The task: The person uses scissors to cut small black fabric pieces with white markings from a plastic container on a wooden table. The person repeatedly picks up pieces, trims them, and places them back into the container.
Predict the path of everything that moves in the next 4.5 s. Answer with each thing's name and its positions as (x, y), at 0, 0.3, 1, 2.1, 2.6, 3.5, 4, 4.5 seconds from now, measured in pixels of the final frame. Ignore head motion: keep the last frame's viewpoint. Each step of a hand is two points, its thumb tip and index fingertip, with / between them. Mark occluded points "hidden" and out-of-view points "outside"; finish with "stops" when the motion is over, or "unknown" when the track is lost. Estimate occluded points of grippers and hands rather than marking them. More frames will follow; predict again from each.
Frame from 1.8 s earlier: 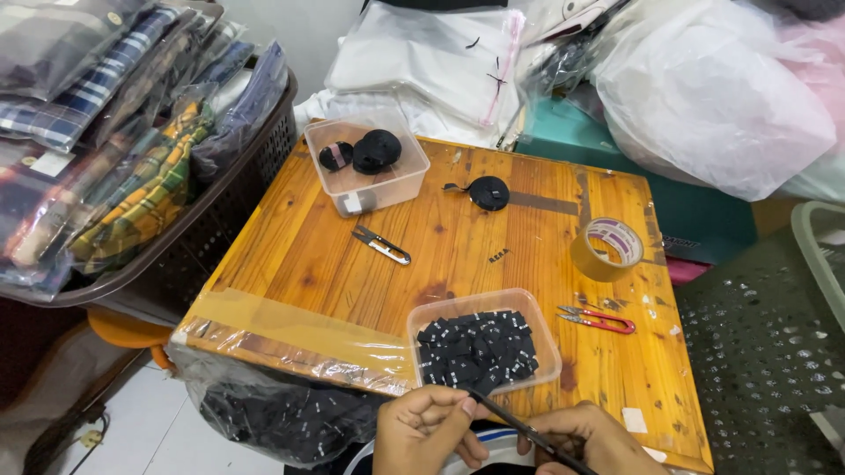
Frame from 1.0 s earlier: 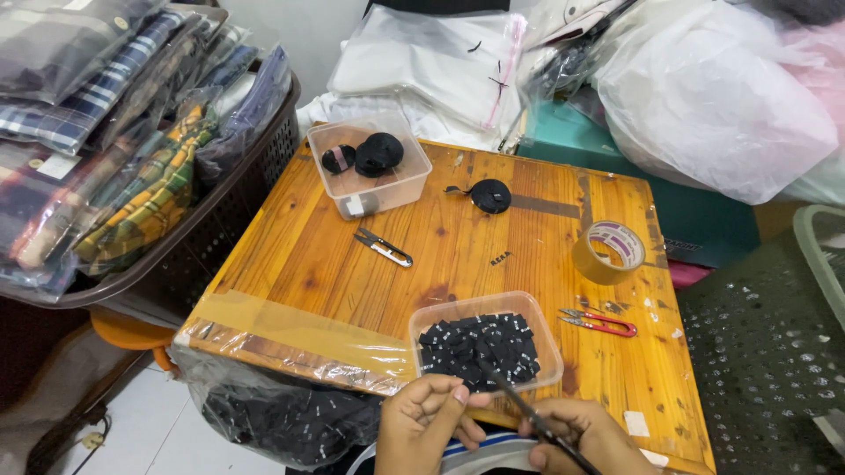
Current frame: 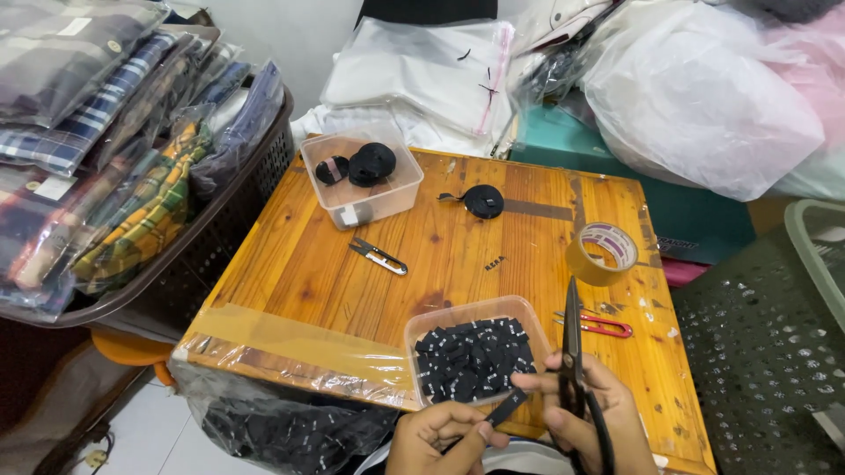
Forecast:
large black scissors: (573, 375) (594, 409) (528, 438) (523, 433) (549, 394) (566, 373) (558, 444) (540, 441)
black fabric label strip: (506, 406) (476, 395) (477, 397) (474, 394) (479, 398) (507, 414) (473, 398) (484, 399)
left hand: (491, 428)/(494, 429) (473, 414)/(475, 414) (474, 410)/(480, 411) (471, 402)/(480, 405) (475, 408)/(475, 385) (496, 436)/(496, 431) (470, 412)/(471, 409) (481, 412)/(485, 417)
right hand: (541, 407)/(549, 364) (603, 454)/(569, 395) outside/(511, 456) (509, 464)/(521, 458) (515, 419)/(519, 394) (524, 406)/(537, 375) outside/(531, 439) (528, 468)/(497, 435)

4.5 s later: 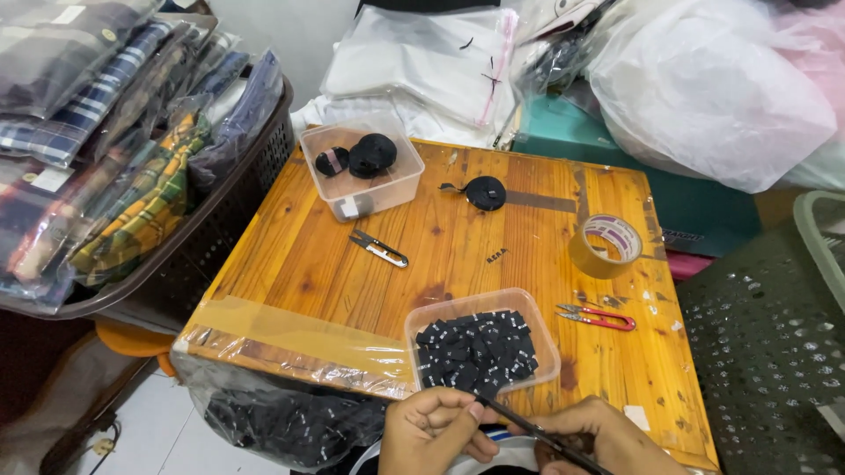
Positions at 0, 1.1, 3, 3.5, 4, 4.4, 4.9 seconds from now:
large black scissors: (541, 435) (538, 431) (592, 400) (539, 417) (538, 410) (526, 414) (524, 410)
black fabric label strip: (485, 393) (476, 389) (465, 402) (460, 348) (448, 358) (454, 363) (457, 364)
left hand: (482, 406)/(486, 412) (479, 396)/(486, 405) (491, 389)/(499, 393) (456, 359)/(463, 360) (444, 366)/(456, 371) (449, 368)/(459, 366) (454, 367)/(463, 370)
right hand: (529, 463)/(497, 429) (527, 469)/(515, 450) (588, 446)/(580, 403) (570, 442)/(539, 408) (561, 437)/(538, 412) (562, 447)/(518, 409) (542, 439)/(514, 408)

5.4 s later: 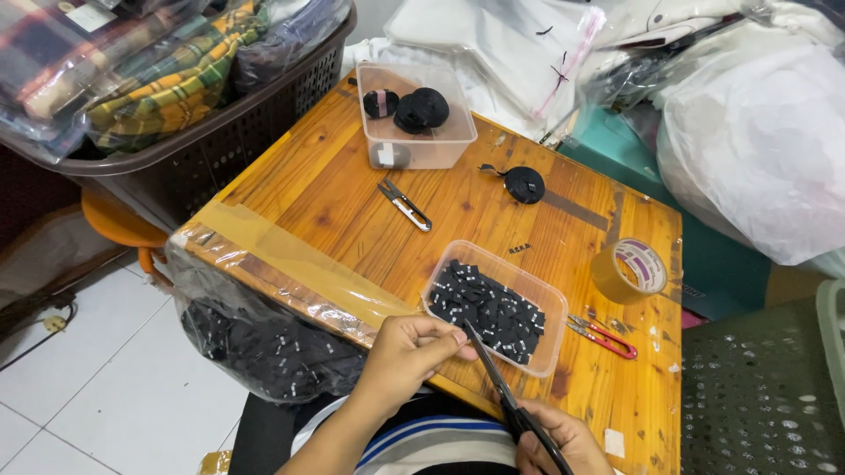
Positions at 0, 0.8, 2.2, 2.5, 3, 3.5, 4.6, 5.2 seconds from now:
large black scissors: (510, 402) (560, 389) (552, 424) (522, 424) (517, 422) (518, 421) (559, 400) (585, 394)
shallow plastic container of black labels: (494, 307) (494, 307) (494, 307) (494, 307) (494, 307) (494, 307) (497, 311) (497, 331)
black fabric label strip: (469, 338) hidden (486, 353) (491, 353) (495, 357) (487, 355) (453, 344) hidden
left hand: (465, 336)/(470, 344) (458, 352)/(464, 343) (472, 363)/(479, 367) (476, 364)/(479, 362) (475, 368)/(483, 369) (477, 361)/(485, 373) (460, 361)/(464, 321) (469, 387)/(477, 340)
right hand: (520, 433)/(502, 402) (595, 417)/(558, 392) (574, 411)/(535, 419) (550, 456)/(511, 423) (520, 459)/(496, 425) (527, 445)/(496, 419) (575, 436)/(528, 404) (565, 445)/(552, 387)

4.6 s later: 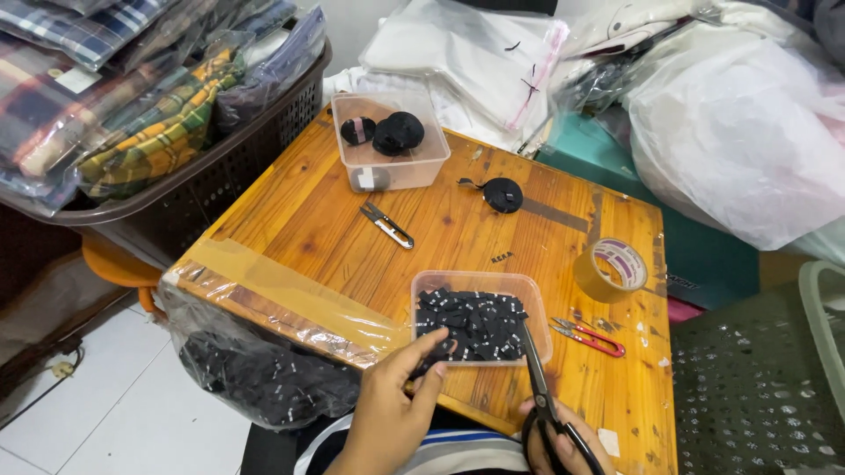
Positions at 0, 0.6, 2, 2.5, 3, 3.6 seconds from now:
large black scissors: (544, 400) (569, 392) (544, 428) (530, 427) (517, 426) (548, 387)
shallow plastic container of black labels: (479, 318) (480, 338) stops
black fabric label strip: (436, 354) hidden hidden (470, 365) (472, 369) (470, 375)
left hand: (443, 369)/(446, 331) (453, 394)/(458, 348) (459, 375)/(462, 377) (465, 375)/(472, 380) (464, 375)/(473, 380) (458, 373)/(472, 377)
right hand: (560, 434)/(517, 407) (552, 444)/(539, 388) (546, 449)/(527, 429) unknown

